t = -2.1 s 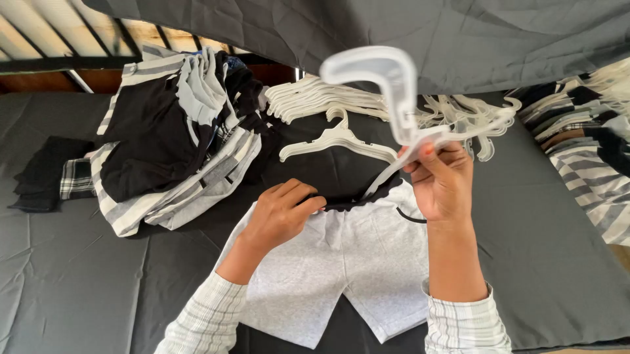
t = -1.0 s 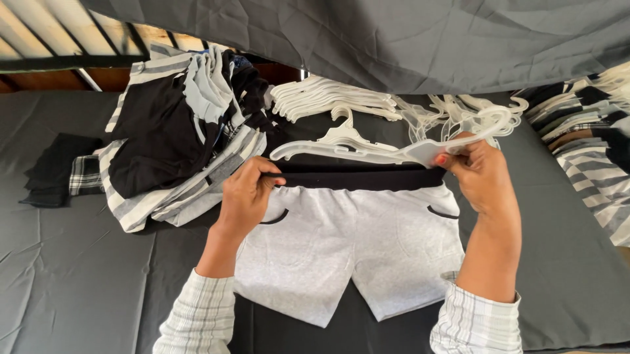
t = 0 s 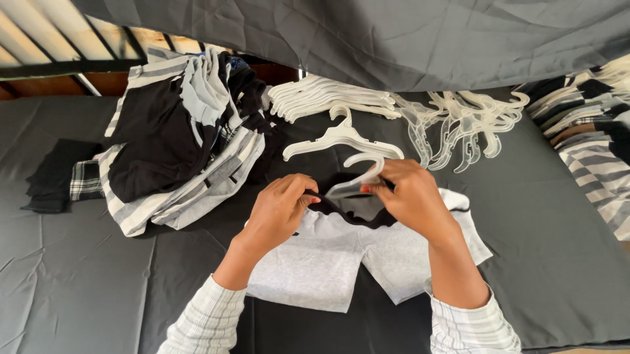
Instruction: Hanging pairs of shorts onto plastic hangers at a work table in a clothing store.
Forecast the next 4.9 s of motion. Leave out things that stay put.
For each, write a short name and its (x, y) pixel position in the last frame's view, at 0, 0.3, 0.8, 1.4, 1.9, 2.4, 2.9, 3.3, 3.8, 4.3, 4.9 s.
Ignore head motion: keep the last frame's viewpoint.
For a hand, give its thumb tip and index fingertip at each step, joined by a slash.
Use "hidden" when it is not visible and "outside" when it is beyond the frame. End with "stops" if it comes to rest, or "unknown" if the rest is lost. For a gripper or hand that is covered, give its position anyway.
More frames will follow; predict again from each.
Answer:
light grey shorts with black waistband: (359, 241) (360, 240) (345, 233) (330, 212) (316, 203) (337, 190) (342, 188) (346, 201) (343, 208) (365, 186) (383, 171)
translucent plastic hanger: (362, 184) (361, 175) (343, 161) (321, 150) (317, 149) (379, 126) (401, 120) (376, 149) (361, 156) (433, 100) (490, 76)
left hand: (316, 197)/(315, 193) (325, 213)/(308, 184) (305, 194)/(297, 184) (277, 181)/(271, 171) (271, 174)/(266, 170) (274, 179)/(217, 117) (254, 166)/(239, 137) (261, 183)/(251, 178) (252, 177)/(244, 173) (260, 178)/(245, 148) (245, 166)/(231, 176)
right hand: (360, 186)/(366, 177) (361, 176)/(370, 171) (383, 181)/(380, 166) (407, 189)/(415, 129) (408, 175)/(414, 136) (433, 150)/(443, 146) (464, 142)/(467, 145) (425, 167)/(445, 152) (437, 197)/(442, 184) (496, 159)/(503, 170) (530, 149)/(531, 149)

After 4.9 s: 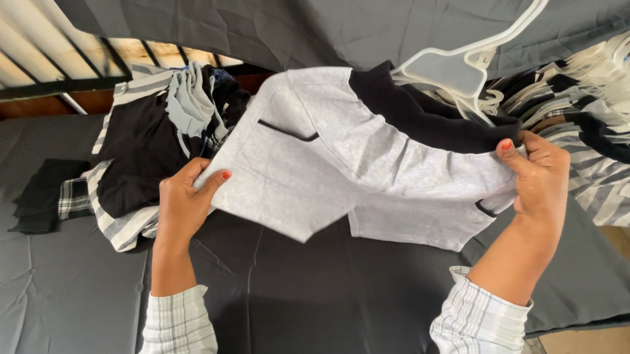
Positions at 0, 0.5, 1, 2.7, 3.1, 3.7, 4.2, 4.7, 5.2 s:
light grey shorts with black waistband: (359, 167) (364, 123) (525, 107) outside outside (628, 179) stops
translucent plastic hanger: (448, 72) (525, 34) outside outside outside outside stops
clear plastic hanger: hidden hidden hidden hidden hidden (450, 115) (447, 117) (462, 121) (521, 111)
left hand: (228, 171)/(215, 182) (291, 209)/(280, 159) (367, 259)/(376, 244) (389, 259)/(397, 259) (387, 260)/(396, 261) stops
right hand: (497, 140)/(499, 140) (508, 158)/(514, 181) (540, 182)/(531, 168) (603, 179)/(597, 175) (588, 246)/(576, 186) (552, 152)/(598, 148) (423, 134)/(435, 137) (447, 155)/(455, 153) (522, 170)/(524, 166)

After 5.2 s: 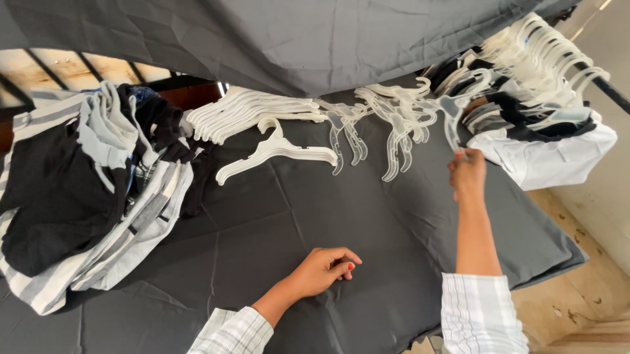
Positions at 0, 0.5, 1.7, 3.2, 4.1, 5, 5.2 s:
clear plastic hanger: (453, 106) outside (536, 153) (477, 122) (439, 129) (394, 152) (394, 152)
left hand: (350, 265)/(359, 267) (348, 265)/(356, 265) (347, 265)/(355, 265) (347, 264)/(356, 266) (347, 267)/(357, 269) (231, 188)/(233, 179) (139, 189)/(115, 176)
right hand: (460, 157)/(462, 153) (604, 197)/(607, 180) (546, 207)/(538, 196) (495, 167)/(491, 157) (441, 171)/(438, 165) (318, 194)/(318, 181) (318, 194)/(318, 181)

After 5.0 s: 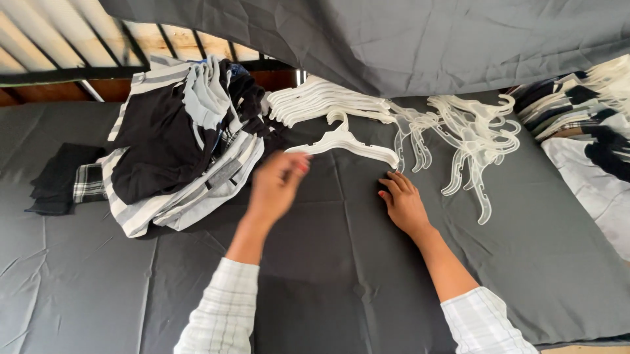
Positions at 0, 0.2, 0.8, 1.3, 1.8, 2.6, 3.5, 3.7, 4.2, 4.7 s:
black shorts with grey waistband: (164, 155) (164, 155) (177, 149) (341, 285) (348, 284) (371, 241) (341, 240) (339, 244) stops
left hand: (305, 169)/(310, 162) (227, 156)/(212, 140) (165, 147)/(160, 147) (353, 246)/(356, 208) (317, 237)/(311, 223) (273, 193)/(271, 191) (315, 263)/(320, 230) (306, 273)/(310, 241) (302, 285)/(312, 256) (337, 239)/(332, 204)
right hand: (378, 193)/(380, 181) (378, 193)/(380, 181) (378, 194)/(382, 182) (383, 190)/(380, 185) (395, 243)/(394, 218) (473, 167)/(467, 163) (371, 234)/(370, 206) (368, 240)/(370, 210) (375, 259)/(373, 227) (338, 221)/(346, 191)

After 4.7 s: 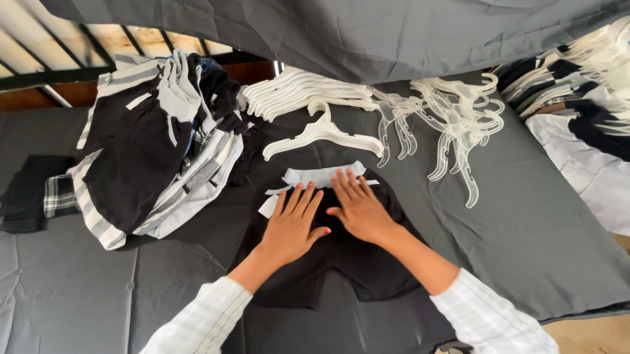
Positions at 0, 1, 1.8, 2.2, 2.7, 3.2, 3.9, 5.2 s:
black shorts with grey waistband: (330, 238) (329, 232) (338, 238) (302, 253) (288, 243) (286, 252) (295, 248) (302, 265)
left hand: (328, 231)/(320, 195) (332, 271)/(333, 238) (321, 277)/(320, 249) (247, 196)/(283, 207) (271, 222)/(275, 200) (273, 223)/(259, 193) (285, 231)/(274, 199) (288, 215)/(286, 195)
right hand: (328, 211)/(334, 181) (339, 254)/(338, 219) (428, 214)/(431, 214) (309, 223)/(303, 207) (285, 324)/(259, 290) (294, 298)/(278, 287) (300, 299)/(296, 262) (352, 282)/(361, 272)

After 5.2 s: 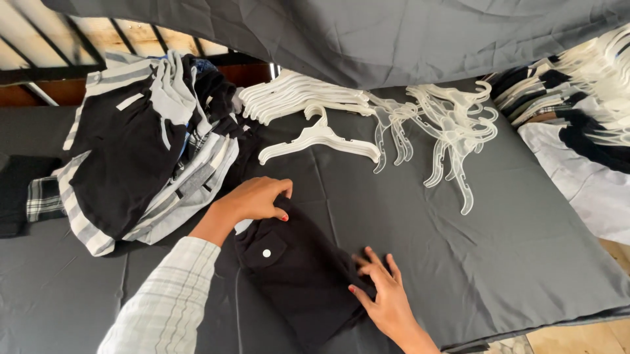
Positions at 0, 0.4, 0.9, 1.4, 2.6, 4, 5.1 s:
black shorts with grey waistband: (300, 270) (356, 214) (334, 235) (336, 233) (336, 233) (325, 234) (325, 241)
left hand: (286, 220)/(284, 200) (277, 165)/(296, 161) (321, 217)/(318, 181) (322, 254)/(314, 217) (327, 272)/(333, 250) (314, 274)/(316, 239) (314, 209)/(306, 184)
right hand: (350, 287)/(360, 278) (396, 271)/(401, 257) (344, 233)/(349, 196) (331, 219)/(346, 184) (368, 246)/(378, 244) (328, 261)/(326, 224) (344, 205)/(344, 182)

